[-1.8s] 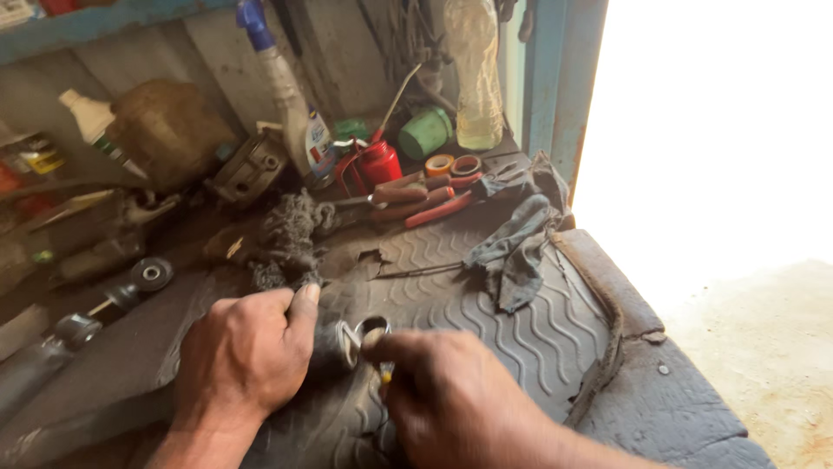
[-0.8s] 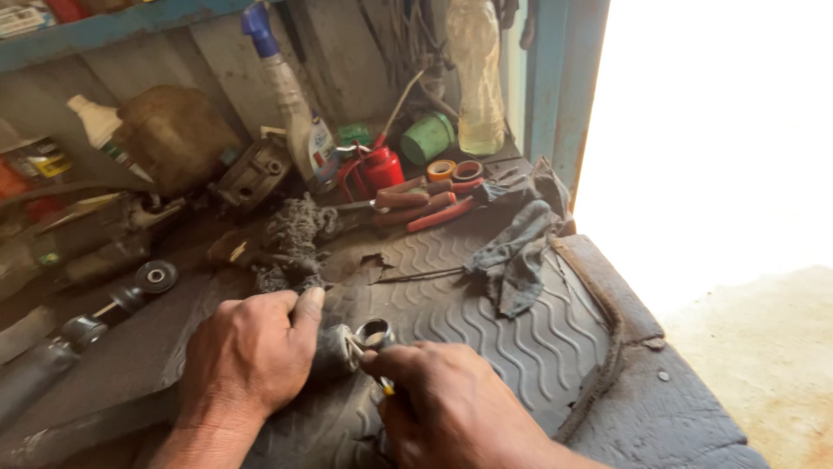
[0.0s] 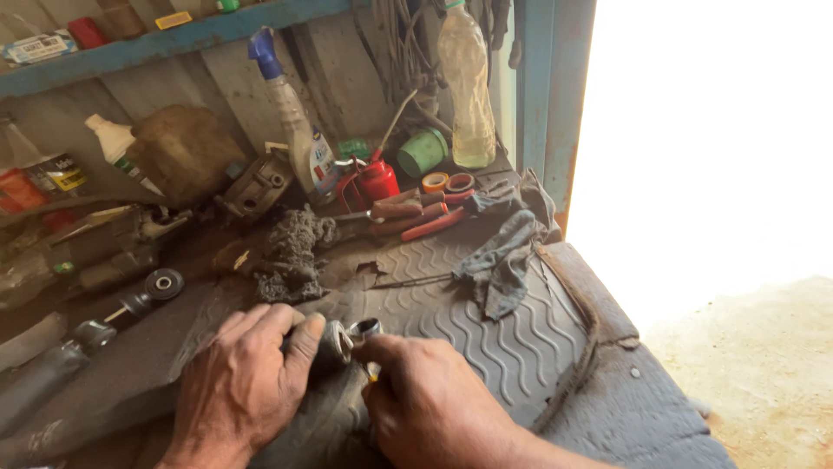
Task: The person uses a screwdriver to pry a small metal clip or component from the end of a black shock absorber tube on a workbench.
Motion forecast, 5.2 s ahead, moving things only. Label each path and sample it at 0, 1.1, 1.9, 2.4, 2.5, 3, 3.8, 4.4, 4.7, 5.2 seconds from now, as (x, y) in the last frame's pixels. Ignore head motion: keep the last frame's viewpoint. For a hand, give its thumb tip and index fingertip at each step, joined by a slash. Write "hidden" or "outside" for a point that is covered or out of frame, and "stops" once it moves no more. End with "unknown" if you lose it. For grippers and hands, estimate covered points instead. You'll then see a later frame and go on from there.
black shock absorber with metal eyelet: (167, 401) (145, 431) (146, 417) (154, 437) (152, 421) (151, 429) (155, 430) (146, 431) (153, 428) (153, 436)
green-handled screwdriver with yellow shaft: (372, 377) (368, 409) (374, 393) (379, 427) (379, 398) (384, 427) (373, 403) (369, 403) (379, 406) (379, 425)
left hand: (318, 315)/(299, 331) (298, 319)/(276, 365) (299, 311)/(281, 348) (296, 316)/(281, 348) (297, 318)/(282, 352) (293, 322)/(279, 354) (296, 324)/(276, 361) (292, 324)/(269, 360) (294, 323)/(273, 355) (294, 328)/(272, 364)
right hand: (381, 389)/(358, 359) (384, 417)/(340, 395) (392, 409)/(349, 377) (389, 424)/(355, 395) (396, 415)/(364, 377) (396, 430)/(359, 405) (383, 412)/(358, 379) (380, 411)/(351, 382) (396, 417)/(370, 391) (379, 430)/(357, 400)

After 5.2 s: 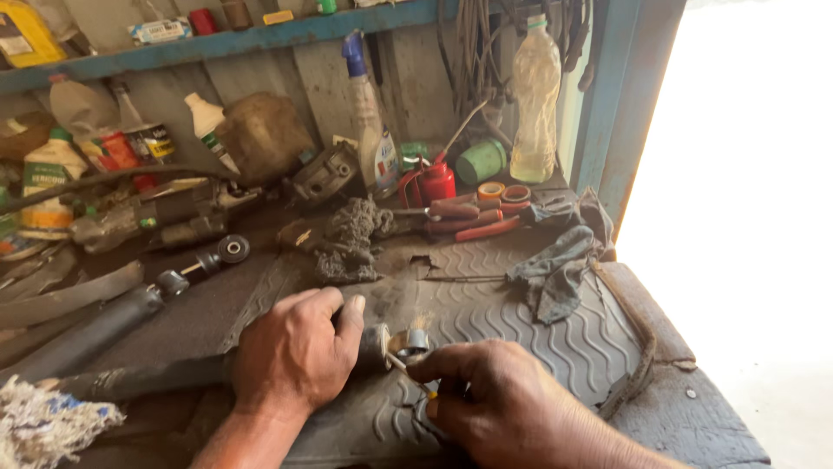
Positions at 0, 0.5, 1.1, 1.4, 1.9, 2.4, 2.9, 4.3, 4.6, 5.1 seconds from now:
black shock absorber with metal eyelet: (228, 367) (227, 363) (230, 372) (248, 356) (245, 361) (240, 359) (238, 361) (242, 345) (244, 349) (237, 352)
green-handled screwdriver with yellow shaft: (431, 395) (424, 370) (431, 372) (432, 373) (428, 362) (426, 356) (430, 367) (430, 352) (429, 376) (425, 362)
left hand: (358, 296)/(332, 326) (360, 294)/(333, 327) (367, 299)/(344, 318) (376, 283)/(356, 312) (382, 277)/(353, 324) (367, 282)/(345, 329) (367, 276)/(345, 316) (373, 276)/(345, 308) (369, 263)/(348, 301) (363, 271)/(340, 313)
right hand: (432, 398)/(410, 370) (434, 386)/(415, 364) (434, 381)/(417, 352) (439, 391)/(413, 363) (430, 375)/(410, 346) (430, 376)/(411, 343) (432, 382)/(413, 351) (433, 363)/(415, 331) (441, 387)/(421, 368) (430, 377)/(408, 342)

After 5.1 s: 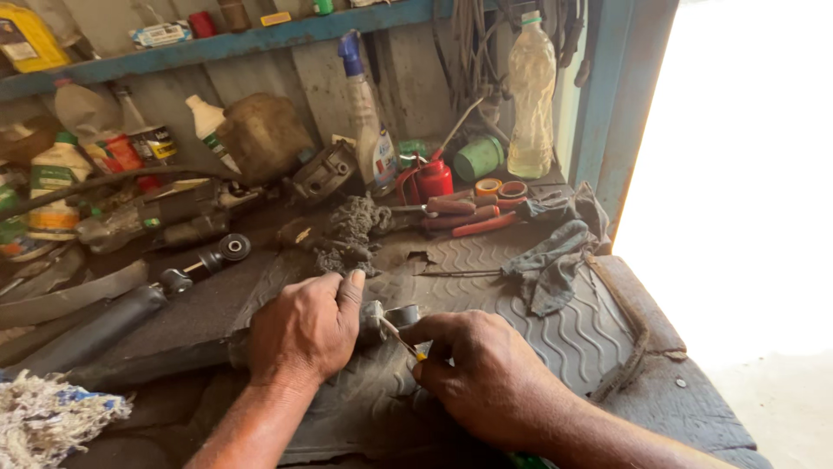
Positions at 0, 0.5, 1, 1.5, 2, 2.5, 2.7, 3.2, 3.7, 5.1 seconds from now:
green-handled screwdriver with yellow shaft: (420, 357) (429, 359) (422, 358) (422, 368) (424, 370) (423, 363) (420, 354) (421, 375) (425, 350) (425, 366)
right hand: (425, 371)/(404, 338) (431, 380)/(410, 347) (425, 370)/(407, 343) (428, 381)/(407, 351) (429, 379)/(409, 350) (425, 370)/(406, 340) (428, 366)/(409, 340) (427, 383)/(405, 362) (427, 365)/(409, 339) (431, 376)/(409, 356)

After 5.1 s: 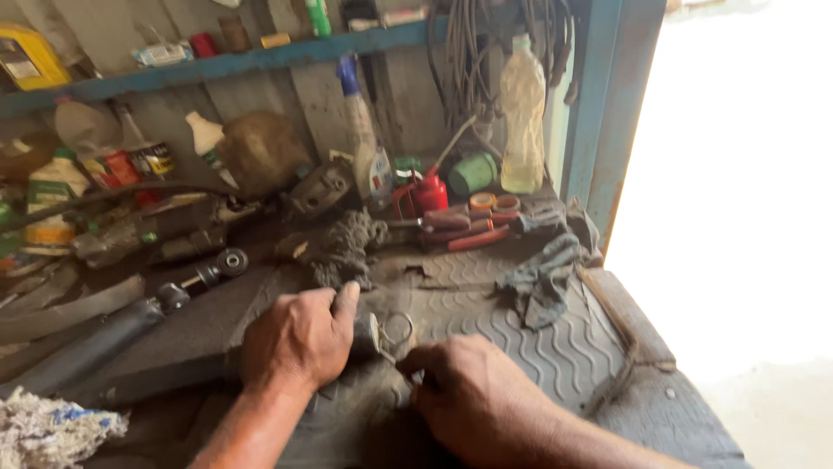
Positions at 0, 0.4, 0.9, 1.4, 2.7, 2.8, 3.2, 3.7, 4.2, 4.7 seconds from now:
left hand: (353, 280)/(335, 312) (356, 290)/(335, 330) (351, 288)/(332, 326) (357, 285)/(333, 323) (357, 284)/(337, 329) (357, 283)/(337, 332) (352, 300)/(329, 324) (351, 292)/(332, 331) (351, 296)/(333, 323) (347, 304)/(339, 321)
right hand: (421, 392)/(400, 371) (416, 390)/(403, 367) (416, 381)/(392, 353) (421, 385)/(402, 362) (411, 384)/(397, 358) (417, 399)/(397, 374) (407, 378)/(393, 352) (415, 386)/(393, 357) (412, 387)/(392, 355) (410, 379)/(388, 353)

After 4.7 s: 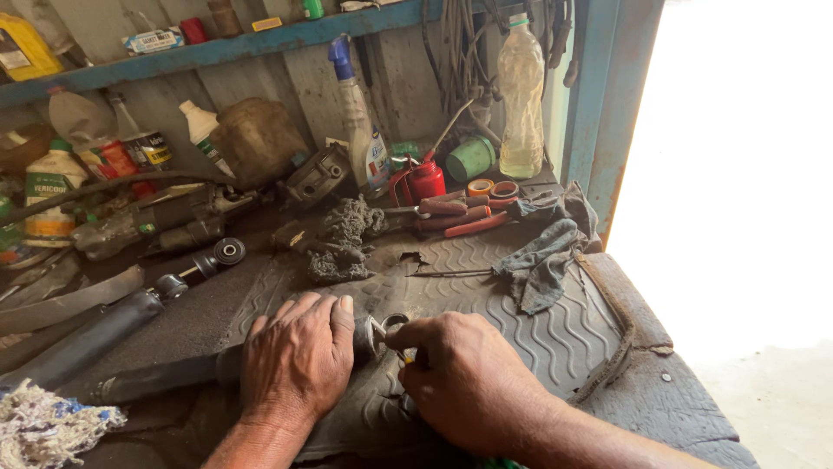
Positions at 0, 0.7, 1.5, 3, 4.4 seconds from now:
black shock absorber with metal eyelet: (232, 363) (231, 365) (233, 366) (235, 358) (234, 346)
green-handled screwdriver with yellow shaft: (407, 363) (408, 371) (405, 360) (406, 354) (463, 198)
left hand: (346, 297)/(339, 314) (347, 300)/(338, 310) (346, 299)/(340, 315) (358, 302)/(343, 311) (352, 279)/(338, 296)
right hand: (409, 372)/(387, 346) (413, 381)/(395, 357) (411, 367)/(392, 342) (402, 362)/(387, 331) (431, 248)/(434, 266)

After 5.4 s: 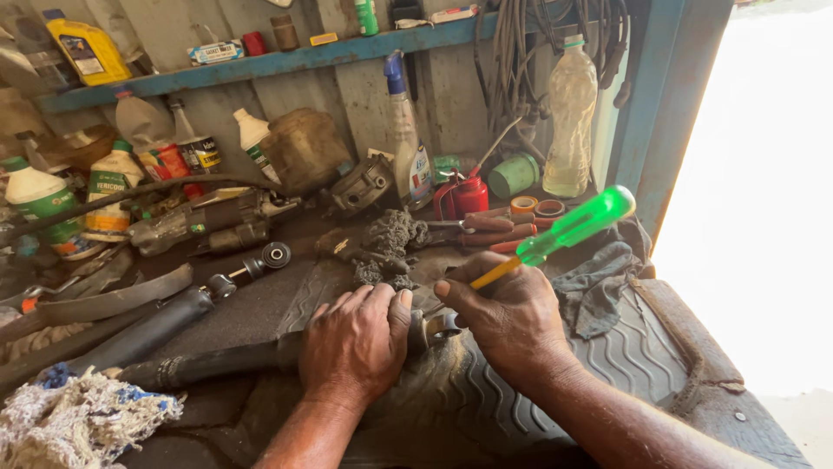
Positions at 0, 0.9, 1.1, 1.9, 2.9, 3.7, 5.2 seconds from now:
green-handled screwdriver with yellow shaft: (502, 270) (501, 286) (497, 289) (497, 293) (487, 286) (487, 279) (520, 275)
right hand: (443, 289)/(453, 295) (438, 302)/(436, 301) (439, 301)/(439, 304) (441, 311)/(441, 310) (440, 304)/(444, 305) (436, 305)/(438, 304) (462, 284)/(473, 273)

